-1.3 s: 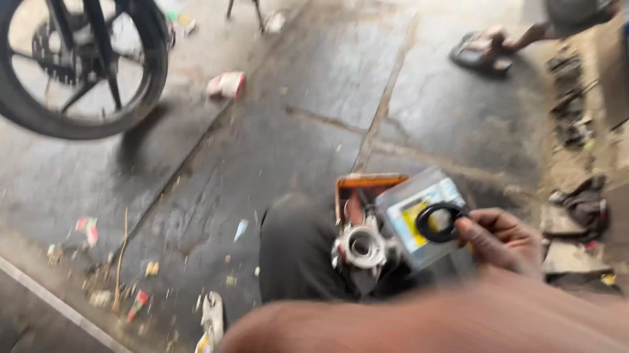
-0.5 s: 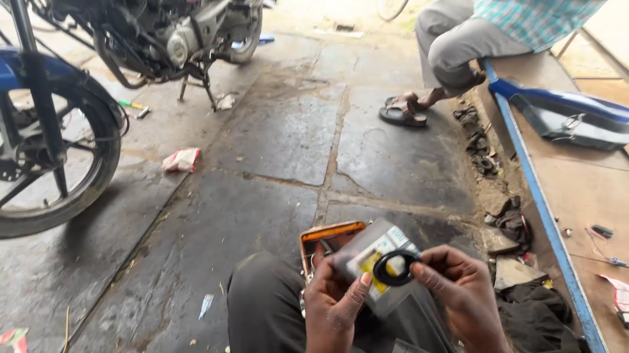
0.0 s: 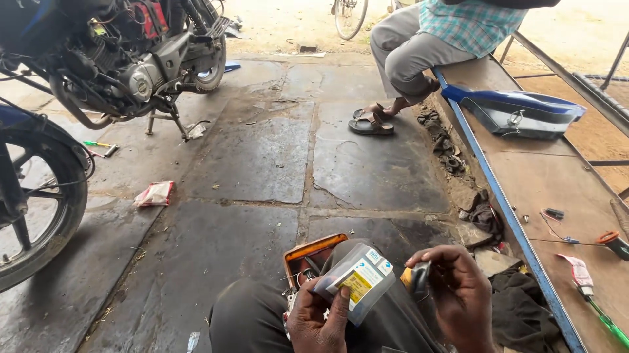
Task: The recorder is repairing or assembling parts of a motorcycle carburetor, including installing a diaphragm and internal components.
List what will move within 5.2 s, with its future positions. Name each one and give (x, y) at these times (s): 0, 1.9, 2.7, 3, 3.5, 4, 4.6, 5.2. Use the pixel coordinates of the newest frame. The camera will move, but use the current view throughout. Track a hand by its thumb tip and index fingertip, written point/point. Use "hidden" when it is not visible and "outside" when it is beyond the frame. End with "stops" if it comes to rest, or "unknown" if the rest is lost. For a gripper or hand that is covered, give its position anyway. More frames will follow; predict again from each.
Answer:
black rubber diaphragm: (421, 279) (526, 286) (412, 297) (413, 289) (414, 278) (410, 274) (429, 299) (417, 297)
clear plastic packet with yellow label: (356, 280) (625, 332) stops
right hand: (423, 268)/(424, 262) (538, 281)/(539, 271) (421, 291)/(423, 285) (426, 282)/(417, 281) (431, 271)/(420, 269) (431, 273)/(420, 270) (436, 295)/(433, 284) (442, 287)/(431, 268)

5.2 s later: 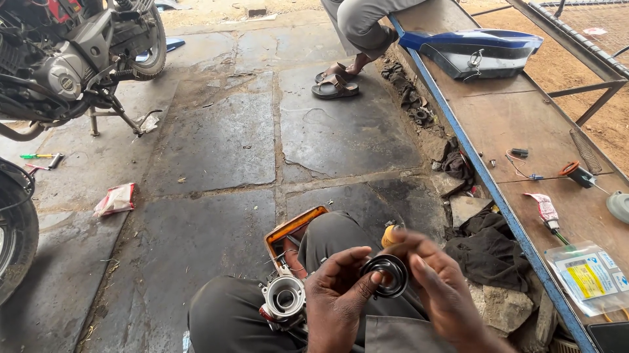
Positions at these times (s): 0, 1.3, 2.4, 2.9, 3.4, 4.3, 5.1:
black rubber diaphragm: (384, 276) (388, 289) hidden hidden (319, 274) (375, 307) (396, 296)
carburetor slide with orange ring and needle: (579, 175) (579, 175) (576, 172) (556, 154) (372, 297) (375, 304) (352, 302)
right hand: (408, 262)/(396, 243) (399, 268)/(390, 272) (565, 185)/(584, 174) (536, 174)/(544, 157) (381, 314)/(375, 291) (371, 325)/(370, 301) (402, 283)/(392, 281)

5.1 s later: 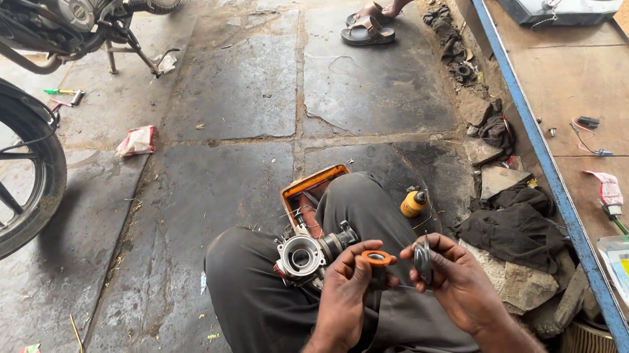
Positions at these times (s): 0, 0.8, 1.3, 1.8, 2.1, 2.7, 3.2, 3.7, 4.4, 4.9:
black rubber diaphragm: (423, 262) (410, 267) (396, 259) (389, 242) (400, 244) (421, 283) (397, 351) outside (385, 347) outside
carburetor slide with orange ring and needle: (376, 264) (375, 264) (382, 277) (374, 265) (382, 264) (408, 307) outside outside outside outside
left hand: (369, 258)/(382, 245) (387, 267)/(379, 249) (380, 261)/(392, 240) (376, 255)/(376, 235) (388, 265)/(376, 240) (406, 308)/(391, 252) outside/(386, 351) outside outside/(378, 349) outside
right hand: (432, 249)/(420, 246) (398, 261)/(396, 252) (388, 246)/(386, 240) (395, 261)/(391, 249) (402, 260)/(399, 248) (414, 297)/(416, 288) outside outside outside/(401, 346) outside

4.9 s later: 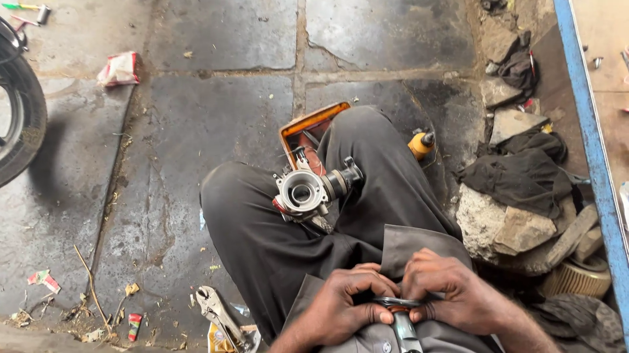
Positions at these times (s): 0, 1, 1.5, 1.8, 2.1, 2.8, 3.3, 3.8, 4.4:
black rubber diaphragm: (398, 302) (396, 301) (396, 295) (400, 295) (402, 270) (442, 291) (414, 275) (417, 246) (436, 279)
carburetor slide with orange ring and needle: (404, 329) (404, 330) (404, 324) (407, 328) (405, 298) (391, 253) (393, 244) (403, 241) (417, 263)
left hand: (393, 324)/(387, 302) (390, 322)/(387, 303) (391, 318)/(390, 304) (392, 319)/(390, 300) (390, 297)/(382, 258) (379, 244)/(383, 247) (378, 236)/(381, 241) (387, 235)/(389, 237) (402, 252)/(399, 246)
right hand: (407, 325)/(415, 308) (409, 323)/(404, 301) (420, 313)/(399, 298) (419, 317)/(417, 302) (413, 284)/(410, 279) (454, 293)/(443, 272) (435, 274)/(429, 270) (435, 248)/(430, 244) (444, 270)/(438, 260)

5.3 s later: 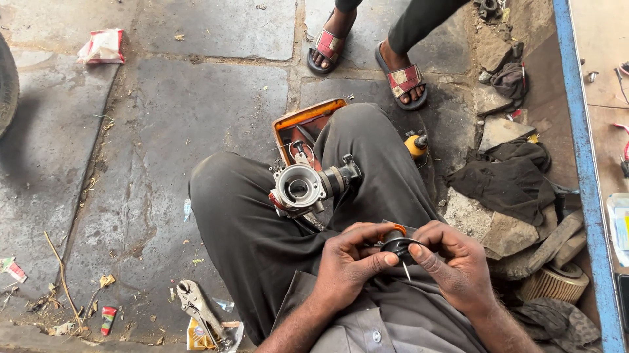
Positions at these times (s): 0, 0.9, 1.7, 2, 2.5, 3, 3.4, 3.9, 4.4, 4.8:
black rubber diaphragm: (403, 247) (399, 254) (406, 237) (410, 242) (417, 244) (404, 241) (415, 263) (410, 255) (410, 259) (404, 263)
carburetor slide with orange ring and needle: (397, 242) (398, 247) (396, 236) (405, 240) (413, 242) (402, 239) (415, 263) (410, 264) (405, 259) (402, 264)
left hand: (395, 261)/(392, 230) (383, 243)/(378, 242) (394, 249)/(384, 221) (389, 246)/(388, 223) (398, 246)/(395, 229) (395, 244)/(394, 225) (407, 262)/(402, 246) (392, 249)/(394, 241) (399, 273)/(383, 251) (399, 270)/(379, 256)
right hand: (416, 250)/(417, 251) (410, 254)/(414, 247) (418, 257)/(434, 223) (414, 268)/(425, 228) (412, 265)/(419, 230) (424, 268)/(429, 227) (432, 268)/(429, 249) (425, 262)/(425, 249) (421, 260)/(428, 252) (415, 262)/(427, 255)

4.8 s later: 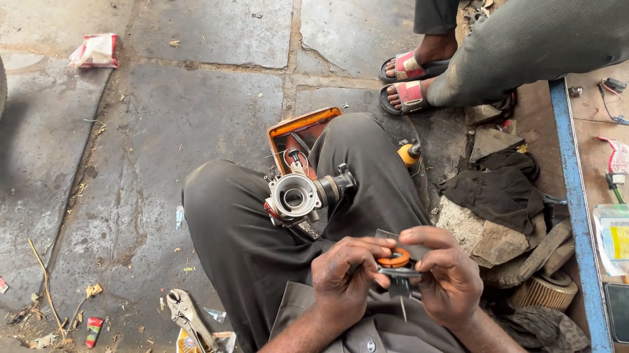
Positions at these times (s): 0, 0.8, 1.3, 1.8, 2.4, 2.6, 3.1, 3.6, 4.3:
black rubber diaphragm: (399, 272) (397, 243) (404, 253) (426, 293) (439, 315) (439, 319) (418, 281) (401, 267) (419, 287)
carburetor slide with orange ring and needle: (397, 273) (388, 263) (400, 272) (411, 289) (427, 305) (427, 309) (413, 296) (407, 293) (412, 284)
left hand: (395, 279)/(374, 265) (378, 233)/(372, 233) (399, 252)/(389, 244) (390, 278)/(393, 274) (421, 321)/(422, 317) (416, 319)/(417, 312) (407, 294)/(393, 282) (399, 274)/(391, 254) (415, 299)/(407, 279)
right hand: (410, 271)/(421, 263) (416, 259)/(423, 236) (416, 263)/(410, 252) (414, 298)/(425, 284) (440, 309)/(445, 309) (436, 309)/(444, 312) (429, 296)/(416, 273) (425, 269)/(408, 268) (428, 279)/(436, 279)

